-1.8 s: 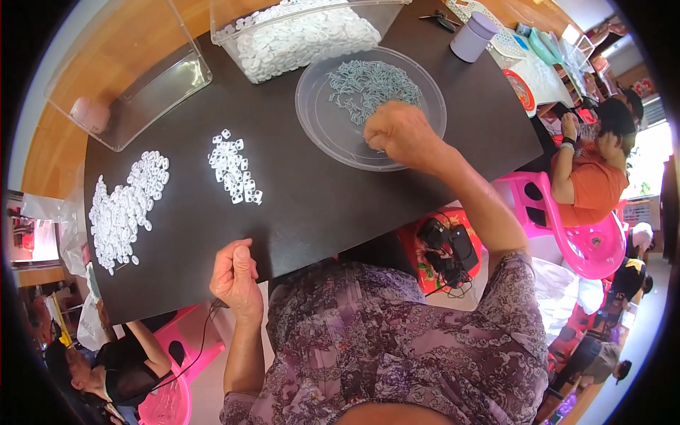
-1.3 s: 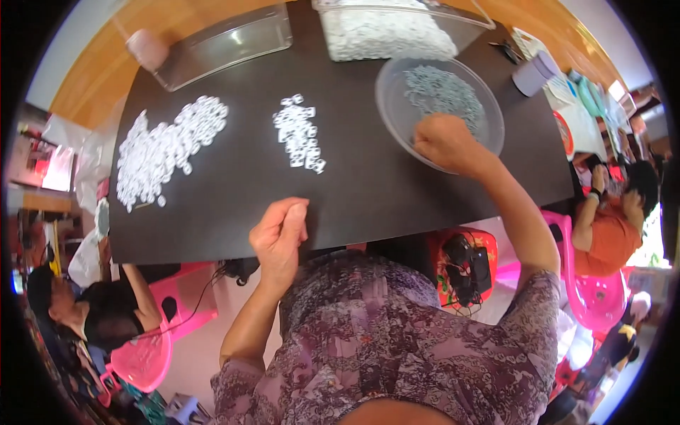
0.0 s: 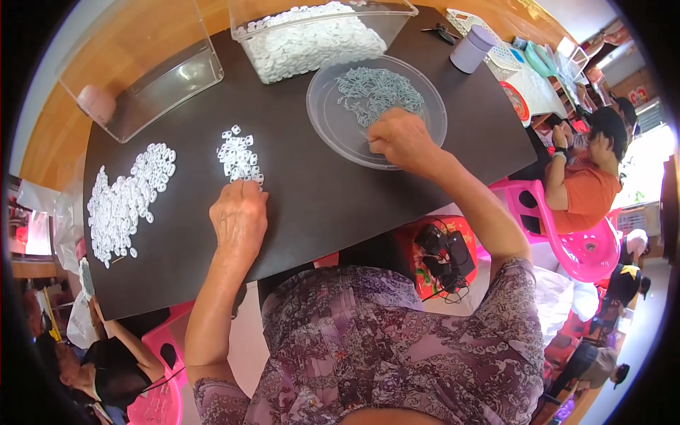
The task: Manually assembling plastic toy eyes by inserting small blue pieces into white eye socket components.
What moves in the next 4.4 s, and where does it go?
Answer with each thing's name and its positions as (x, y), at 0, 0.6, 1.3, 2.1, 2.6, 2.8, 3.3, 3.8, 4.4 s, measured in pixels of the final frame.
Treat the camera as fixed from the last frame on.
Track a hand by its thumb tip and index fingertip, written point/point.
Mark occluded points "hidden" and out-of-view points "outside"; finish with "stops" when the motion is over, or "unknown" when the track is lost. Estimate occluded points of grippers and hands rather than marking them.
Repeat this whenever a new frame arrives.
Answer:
white plastic slotted insert: hidden hidden (253, 207) (250, 210) (252, 212) (246, 211) (249, 219) (250, 223) (249, 228)
small blue-gray strip: hidden hidden hidden hidden hidden (266, 206) (255, 215) (256, 221) (253, 226)
left hand: (258, 196)/(254, 193) (246, 194)/(243, 191) (249, 204)/(250, 205) (243, 209)/(250, 206) (246, 212)/(251, 206) (247, 215)/(248, 204) (248, 219)/(251, 214) (248, 222)/(253, 220) (248, 227)/(252, 226)
right hand: (377, 142)/(377, 138) (367, 148)/(370, 143) (338, 147)/(338, 141) (353, 115)/(353, 113) (290, 185)/(280, 184) (276, 204)/(268, 199) (264, 212)/(259, 201) (263, 220)/(258, 208) (260, 223)/(256, 216)

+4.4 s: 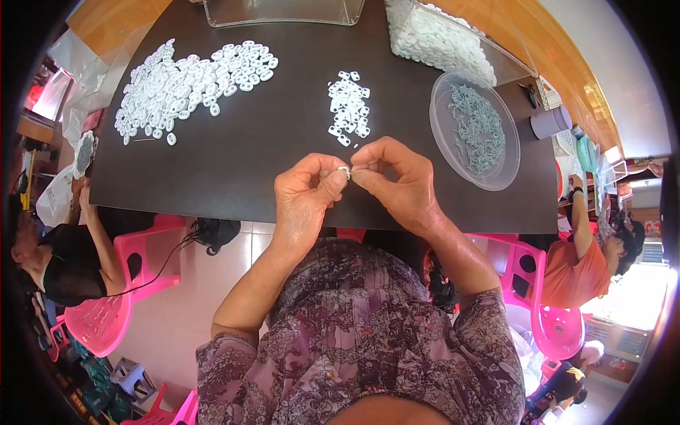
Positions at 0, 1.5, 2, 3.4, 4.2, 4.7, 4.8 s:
white plastic slotted insert: (343, 171) (261, 145) (239, 161) (321, 151) (322, 155) (327, 157) (327, 158)
small blue-gray strip: (351, 171) (269, 141) (246, 157) (331, 149) (328, 153) hidden hidden
white oval socket shell: (215, 109) (215, 109) hidden (341, 140) (334, 145) (331, 151) (331, 152)
left hand: (345, 170)/(345, 170) (260, 147)/(263, 145) (237, 163)/(239, 160) (319, 150)/(322, 147) (321, 156)/(320, 151) (327, 157)/(324, 148) (327, 157)/(325, 146)
right hand: (359, 172)/(360, 163) (273, 124)/(277, 124) (219, 114)/(229, 106) (349, 139)/(340, 132) (343, 145)/(336, 137) (342, 153)/(335, 143) (343, 153)/(335, 144)

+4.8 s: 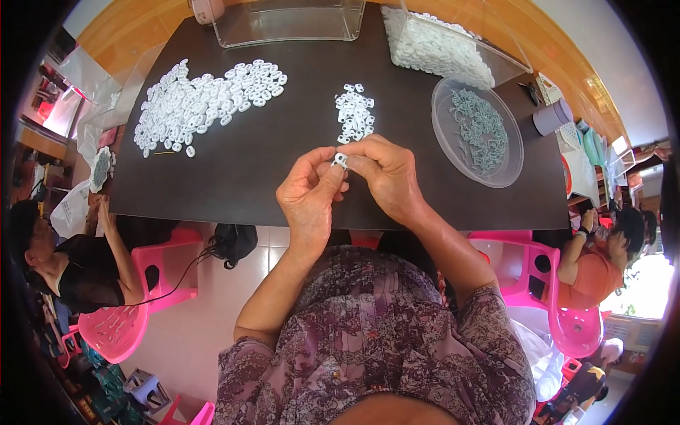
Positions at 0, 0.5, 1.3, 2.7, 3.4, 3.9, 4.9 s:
white plastic slotted insert: (337, 164) (348, 166) (357, 164) (353, 175) (362, 169) (433, 76) hidden
white oval socket shell: (340, 158) (349, 160) (358, 158) (352, 167) (364, 163) (427, 73) hidden
left hand: (337, 163)/(335, 153) (343, 162)/(344, 150) (349, 160)/(350, 150) (339, 169)/(343, 163) (347, 164)/(354, 169) (245, 171)/(241, 161) (194, 165)/(185, 168)
right hand: (352, 159)/(344, 151) (359, 161)/(353, 153) (359, 173)/(360, 153) (349, 182)/(356, 160) (362, 169)/(366, 158) (442, 81)/(442, 71) (465, 66)/(465, 61)

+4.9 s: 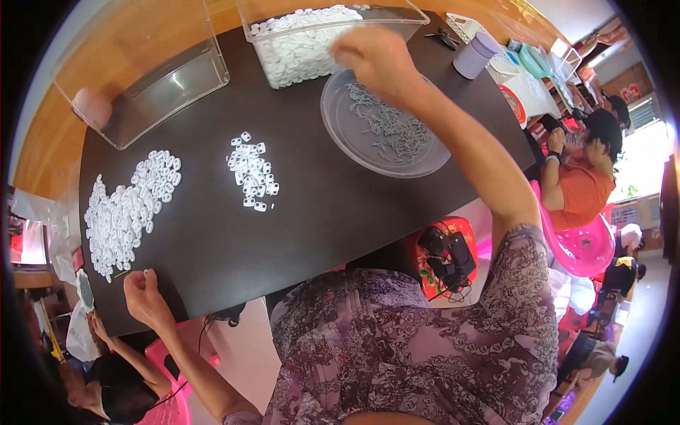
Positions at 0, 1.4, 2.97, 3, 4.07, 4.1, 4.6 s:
left hand: (147, 270)/(142, 275) (244, 206)/(236, 208) (248, 219)/(250, 211) (247, 220)/(250, 212) (250, 237)/(226, 209) stops
right hand: (342, 56)/(340, 50) (373, 136)/(370, 128) (267, 218)/(259, 214) (266, 218)/(259, 214) (264, 232)/(257, 221) (264, 232)/(257, 222) (258, 225)/(254, 221)

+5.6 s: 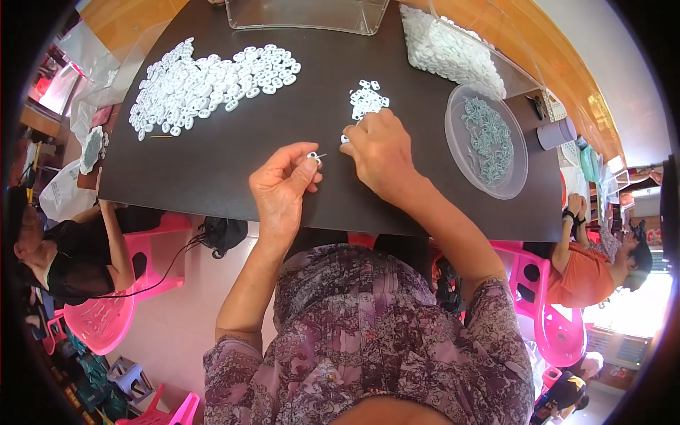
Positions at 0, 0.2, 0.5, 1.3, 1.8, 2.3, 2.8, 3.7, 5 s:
white plastic slotted insert: (313, 157) (312, 156) (314, 159) (344, 162) (342, 163) (339, 162) (342, 164) (343, 169) hidden
small blue-gray strip: (322, 155) (320, 154) (322, 157) (351, 158) (349, 158) (346, 157) (350, 159) hidden hidden
white oval socket shell: (344, 138) (340, 140) (341, 144) (363, 155) (362, 153) (366, 149) (364, 157) hidden (371, 159)
left hand: (312, 159)/(313, 145) (312, 159)/(313, 147) (314, 160)/(315, 152) (346, 162)/(346, 154) (339, 163)/(341, 157) (336, 162)/(338, 154) (339, 164)/(341, 157) (348, 171)/(343, 150) unknown
right hand: (351, 143)/(351, 135) (346, 143)/(349, 140) (348, 146)/(350, 141) (367, 156)/(360, 145) (368, 151)/(361, 140) (369, 153)/(360, 145) (367, 156)/(360, 149) (356, 168)/(354, 171) (372, 162)/(367, 150)

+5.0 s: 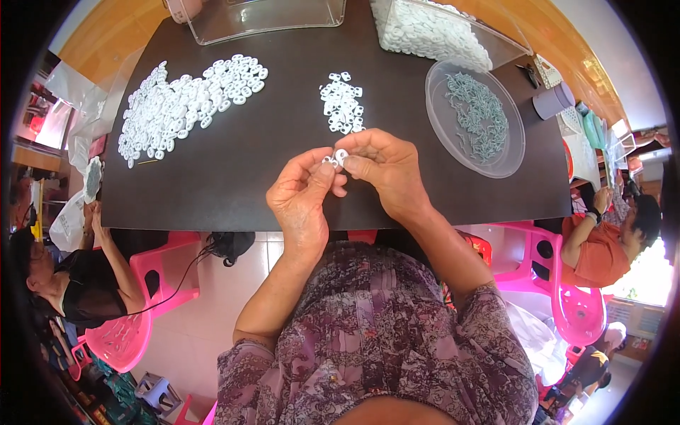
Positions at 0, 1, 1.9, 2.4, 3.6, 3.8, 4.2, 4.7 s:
white plastic slotted insert: hidden (330, 169) (338, 164) (346, 165) (346, 173) (343, 176) (344, 183) (341, 187)
white oval socket shell: (341, 155) (337, 157) (337, 161) (345, 163) (344, 170) (342, 173) (344, 181) (341, 185)
right hand: (347, 157)/(341, 145) (347, 159)/(339, 148) (343, 172)/(338, 151) (352, 172)/(347, 148) (343, 180)/(350, 156) (340, 186)/(347, 158) (338, 191)/(352, 168) (340, 188)/(344, 174)

